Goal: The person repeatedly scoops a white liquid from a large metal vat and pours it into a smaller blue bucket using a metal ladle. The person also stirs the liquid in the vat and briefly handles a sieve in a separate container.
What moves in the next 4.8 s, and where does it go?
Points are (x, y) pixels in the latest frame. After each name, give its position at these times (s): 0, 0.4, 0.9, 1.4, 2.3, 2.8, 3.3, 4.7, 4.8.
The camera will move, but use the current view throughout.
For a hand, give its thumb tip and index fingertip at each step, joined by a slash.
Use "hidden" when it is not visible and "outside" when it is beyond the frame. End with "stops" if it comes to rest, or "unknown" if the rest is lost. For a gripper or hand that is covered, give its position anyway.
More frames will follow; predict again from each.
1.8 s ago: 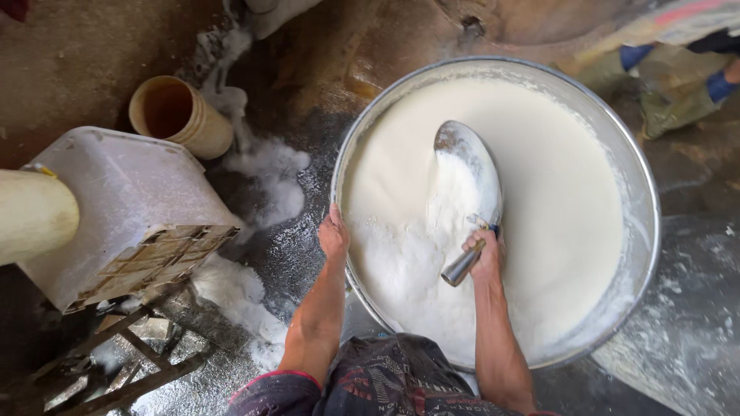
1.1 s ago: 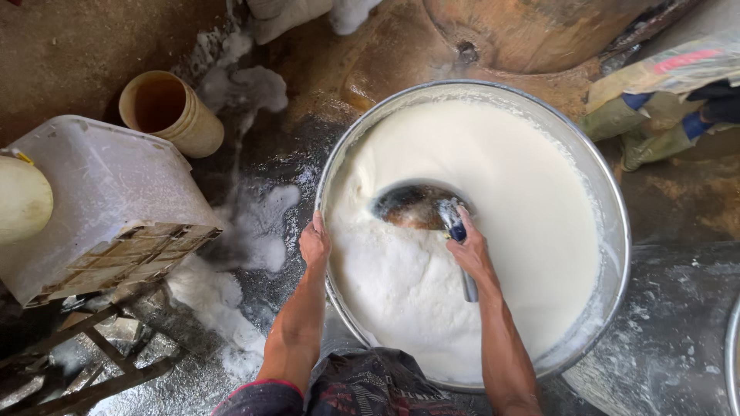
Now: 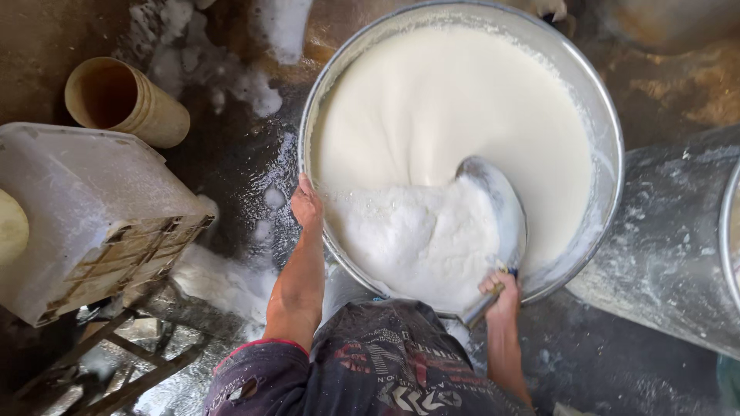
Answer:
large metal ladle: (497, 225) (443, 141) (394, 136) (476, 159) (476, 212) (419, 159) (415, 238) (559, 225) (571, 224)
left hand: (301, 174)/(311, 187) (300, 171)/(303, 181) (304, 169)/(310, 186) (294, 171)/(302, 185) (304, 178)/(309, 183) (312, 175)/(316, 177) (321, 177)/(323, 178) (314, 182)/(309, 176) (308, 179)/(303, 173)
right hand: (500, 268)/(501, 272) (453, 193)/(455, 194) (424, 156)/(426, 114) (503, 187)/(507, 144) (472, 255)/(488, 247) (424, 201)/(450, 176) (436, 281)/(454, 239) unknown

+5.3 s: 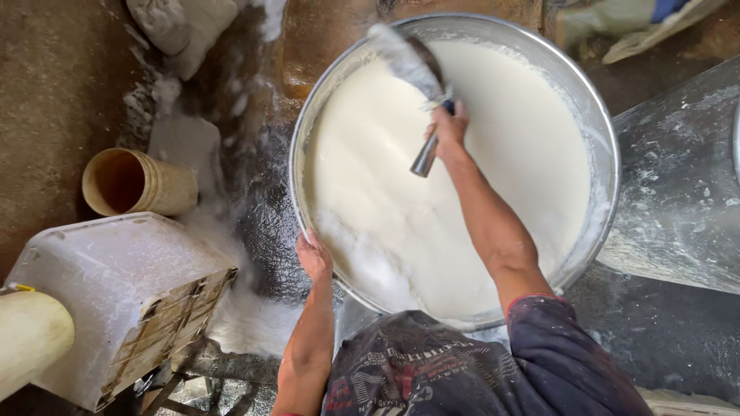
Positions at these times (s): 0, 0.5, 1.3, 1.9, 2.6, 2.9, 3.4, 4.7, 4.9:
large metal ladle: (416, 75) (423, 151) (521, 239) (470, 265) outside outside outside outside outside
left hand: (308, 228)/(307, 227) (303, 229)/(302, 229) (306, 221)/(307, 220) (344, 220)/(343, 219) outside outside outside (381, 320)/(368, 304) (312, 244)/(302, 244)
right hand: (434, 110)/(444, 103) (449, 171)/(455, 136) (520, 276)/(556, 259) (466, 301)/(503, 290) outside outside outside outside outside

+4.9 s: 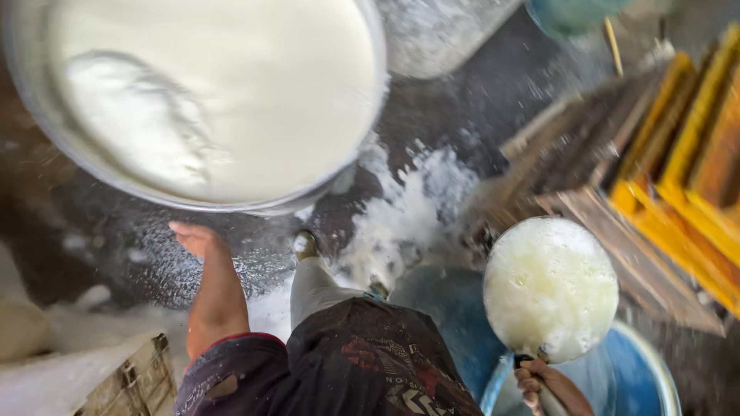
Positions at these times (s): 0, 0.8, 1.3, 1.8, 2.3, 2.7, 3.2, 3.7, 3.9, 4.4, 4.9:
large metal ladle: (550, 291) (278, 96) (189, 58) (221, 50) (331, 17) (583, 211) (546, 311) (505, 317) (488, 285) (524, 332) (573, 271)
left hand: (170, 219)/(174, 235) (153, 210)/(174, 218) (145, 216)/(163, 227) (141, 207)/(156, 219) (129, 202)/(143, 213) (245, 185)/(243, 198) (499, 220)/(493, 215) (528, 222)/(520, 212) (523, 229)/(514, 219) (483, 232)/(473, 241) (240, 226)/(255, 234)
right hand: (523, 359)/(525, 370) (308, 145)/(316, 150) (229, 103)/(230, 103) (250, 96)/(251, 99) (363, 75)/(371, 71) (516, 221)/(521, 220) (510, 329)/(506, 332) (482, 315)/(478, 318) (463, 295)/(458, 298) (494, 340)/(488, 344) (517, 312)/(511, 319)

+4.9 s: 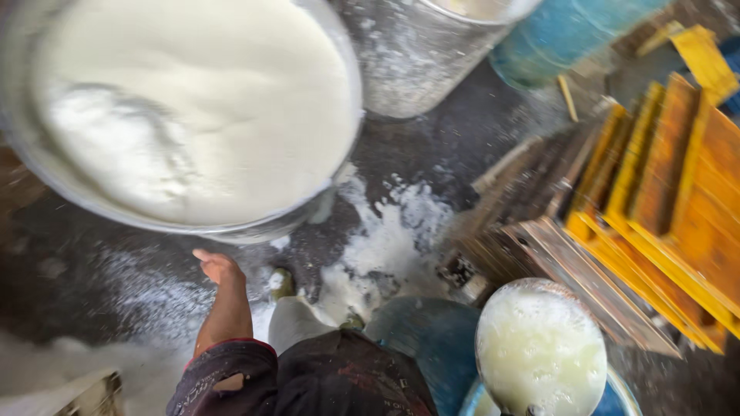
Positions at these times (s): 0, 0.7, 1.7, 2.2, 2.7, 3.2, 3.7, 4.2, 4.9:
large metal ladle: (541, 350) (295, 136) (199, 58) (298, 58) (251, 50) (139, 71) (129, 116) (254, 80) (278, 90)
left hand: (192, 247)/(209, 257) (98, 217)/(139, 221) (72, 227)/(116, 241) (69, 232)/(120, 241) (67, 228)/(118, 238) (72, 226)/(122, 238) (72, 231)/(131, 237) (76, 237)/(122, 242) (64, 232)/(109, 236)
right hand: (480, 386)/(473, 393) (312, 192)/(319, 199) (229, 112)/(229, 114) (324, 104)/(325, 104) (279, 85)/(285, 77) (175, 90)/(180, 82) (179, 117)/(152, 83) (294, 98)/(284, 60) (309, 124)/(313, 121)

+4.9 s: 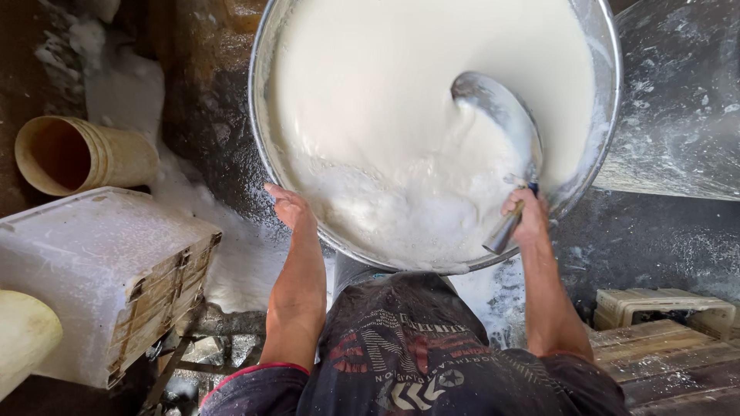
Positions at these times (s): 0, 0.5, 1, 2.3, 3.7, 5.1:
large metal ladle: (505, 136) (416, 65) (348, 88) (480, 147) (437, 125) (392, 90)
left hand: (266, 183)/(287, 188) (273, 178)/(295, 195) (267, 178)/(285, 193) (262, 184)/(290, 195) (259, 186)/(284, 203) (266, 189)/(294, 209)
right hand: (513, 189)/(517, 185) (439, 116)/(442, 116) (380, 108)/(382, 67) (497, 203)/(499, 200) (474, 144)/(469, 98) (423, 139)/(423, 127)

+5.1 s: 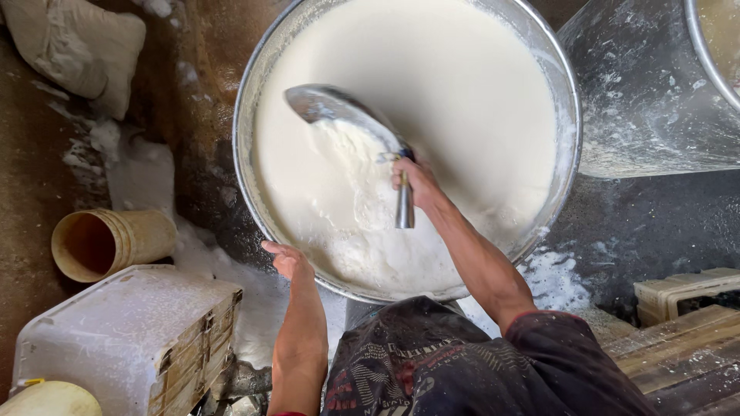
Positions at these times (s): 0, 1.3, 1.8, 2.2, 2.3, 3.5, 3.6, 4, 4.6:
large metal ladle: (356, 127) (495, 148) (468, 182) (385, 139) (354, 128) (487, 145) (503, 158) (509, 208) (413, 154)
left hand: (261, 239)/(294, 251) (257, 241)/(291, 248) (261, 243)/(294, 251) (262, 242)/(294, 251) (263, 242)/(293, 249) (253, 243)/(283, 245) (258, 245)/(287, 248) (267, 253)/(277, 251) (284, 264)/(286, 270)
right hand: (395, 165)/(394, 154) (537, 189)/(544, 138) (486, 236)/(500, 206) (417, 187)/(419, 175) (392, 172)/(392, 148) (526, 185)/(533, 134) (538, 201)/(555, 154) (516, 266)/(545, 230) (432, 202)/(446, 167)

